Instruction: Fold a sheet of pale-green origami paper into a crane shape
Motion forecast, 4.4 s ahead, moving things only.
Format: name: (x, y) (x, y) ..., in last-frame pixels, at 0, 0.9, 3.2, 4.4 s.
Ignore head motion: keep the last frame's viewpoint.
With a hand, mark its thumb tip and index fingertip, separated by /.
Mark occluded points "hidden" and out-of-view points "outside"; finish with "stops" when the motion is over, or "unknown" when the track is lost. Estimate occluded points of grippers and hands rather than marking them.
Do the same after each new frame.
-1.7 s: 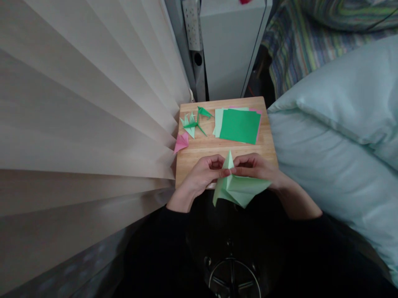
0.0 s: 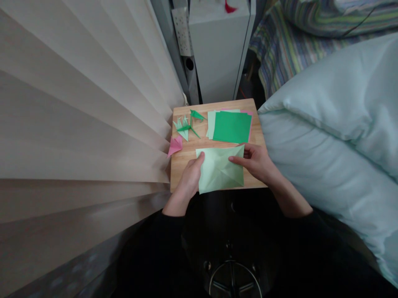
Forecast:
creased pale-green origami sheet: (220, 169) (222, 167) (225, 165) (221, 156)
left hand: (206, 152)/(211, 156) (217, 158)/(215, 155) (206, 150)/(206, 158) (214, 150)/(218, 156)
right hand: (227, 158)/(230, 154) (223, 161)/(227, 156) (232, 152)/(233, 158) (222, 156)/(228, 162)

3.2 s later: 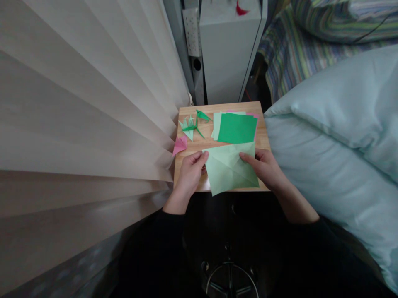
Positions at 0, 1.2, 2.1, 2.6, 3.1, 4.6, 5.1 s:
creased pale-green origami sheet: (230, 167) (227, 158) (220, 190) (225, 183) (234, 138) (221, 149) (221, 145)
left hand: (212, 151)/(211, 159) (220, 152)/(224, 157) (230, 176)/(225, 178) (225, 181)/(228, 183) (203, 153)/(201, 153) unknown
right hand: (238, 154)/(238, 161) (228, 158)/(233, 164) (235, 182)/(235, 178) (236, 176)/(234, 177) (247, 147)/(246, 147) (241, 156)/(237, 155) (242, 153)/(239, 150)

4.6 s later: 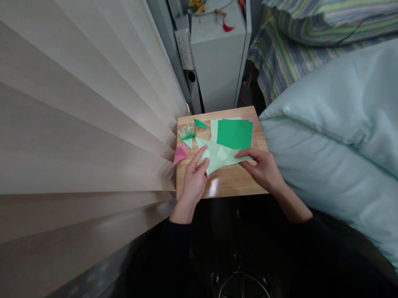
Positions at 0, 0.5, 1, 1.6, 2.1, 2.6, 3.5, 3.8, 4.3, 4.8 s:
creased pale-green origami sheet: (220, 155) (220, 151) (223, 150) (226, 148) (220, 150) (220, 157) (233, 185) (232, 185) (231, 191) (231, 201)
right hand: (239, 161)/(235, 160) (241, 158)/(237, 155) (243, 157)/(239, 154) (245, 155)/(240, 153) (232, 161)/(233, 159) (228, 165)/(228, 168) (234, 174)/(234, 162) (232, 173)/(231, 155) (233, 173)/(240, 173) (233, 178)/(240, 178)

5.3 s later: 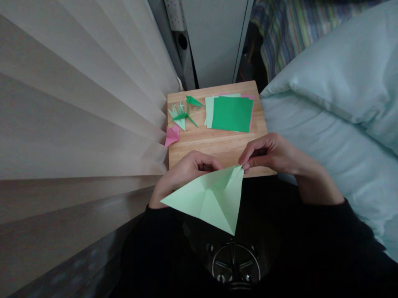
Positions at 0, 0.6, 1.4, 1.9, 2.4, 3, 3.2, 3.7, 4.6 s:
creased pale-green origami sheet: (215, 195) (217, 197) (234, 171) (232, 164) (226, 167) (230, 173) (228, 175) (247, 189) (231, 177)
left hand: (224, 177)/(223, 180) (226, 176)/(227, 178) (228, 159)/(227, 157) (226, 153)/(226, 149) (228, 152)/(225, 151) (232, 156)/(227, 160) (232, 153)/(227, 156) (229, 156)/(229, 153) (228, 159)/(218, 154)
right hand: (240, 168)/(242, 167) (235, 170)/(240, 168) (226, 158)/(233, 153) (226, 152)/(232, 154) (224, 155)/(229, 158) (222, 163)/(223, 166) (222, 166)/(221, 167) (224, 164)/(229, 179) (227, 174)/(233, 177)

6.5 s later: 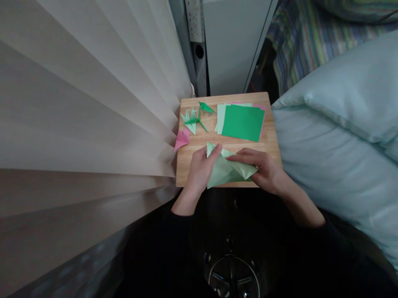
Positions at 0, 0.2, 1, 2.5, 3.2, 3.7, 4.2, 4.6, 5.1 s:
creased pale-green origami sheet: (227, 169) (228, 170) (233, 178) (228, 169) (226, 162) (226, 165) (225, 164) (224, 165) (236, 187)
left hand: (223, 146)/(221, 153) (224, 151)/(221, 154) (230, 149)/(224, 160) (234, 161)/(227, 162) (222, 147)/(217, 146) (225, 151)/(221, 151) (225, 151)/(221, 152) (227, 154)/(221, 153) (244, 176)/(236, 152)
right hand: (237, 170)/(223, 163) (244, 191)/(227, 160) (231, 164)/(242, 177) (233, 170)/(243, 176) (242, 163)/(234, 146) (239, 166)/(226, 165) (236, 166)/(226, 168) (237, 179)/(228, 171) (231, 167)/(233, 172)

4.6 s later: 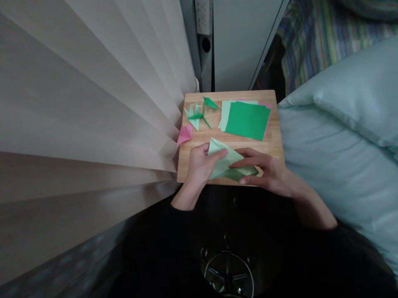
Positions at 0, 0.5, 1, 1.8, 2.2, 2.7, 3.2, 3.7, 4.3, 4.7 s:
creased pale-green origami sheet: (228, 162) (238, 185) (237, 189) (236, 174) (235, 177) (243, 185) (243, 174) (248, 170) (257, 181) (258, 176)
left hand: (231, 151)/(224, 150) (247, 175)/(239, 150) (244, 180)/(243, 152) (241, 161)/(232, 159) (235, 149)/(226, 158) (245, 175)/(240, 154) (242, 156)/(234, 147) (236, 141)/(235, 146) (232, 152)/(231, 152) (234, 157)/(229, 153)
right hand: (240, 177)/(231, 169) (234, 165)/(236, 169) (234, 164)/(237, 169) (236, 162)/(238, 169) (237, 167)/(243, 174) (244, 164)/(249, 172) (242, 162)/(241, 157) (247, 154)/(245, 159) (245, 162)/(242, 166) (244, 164)/(242, 158)

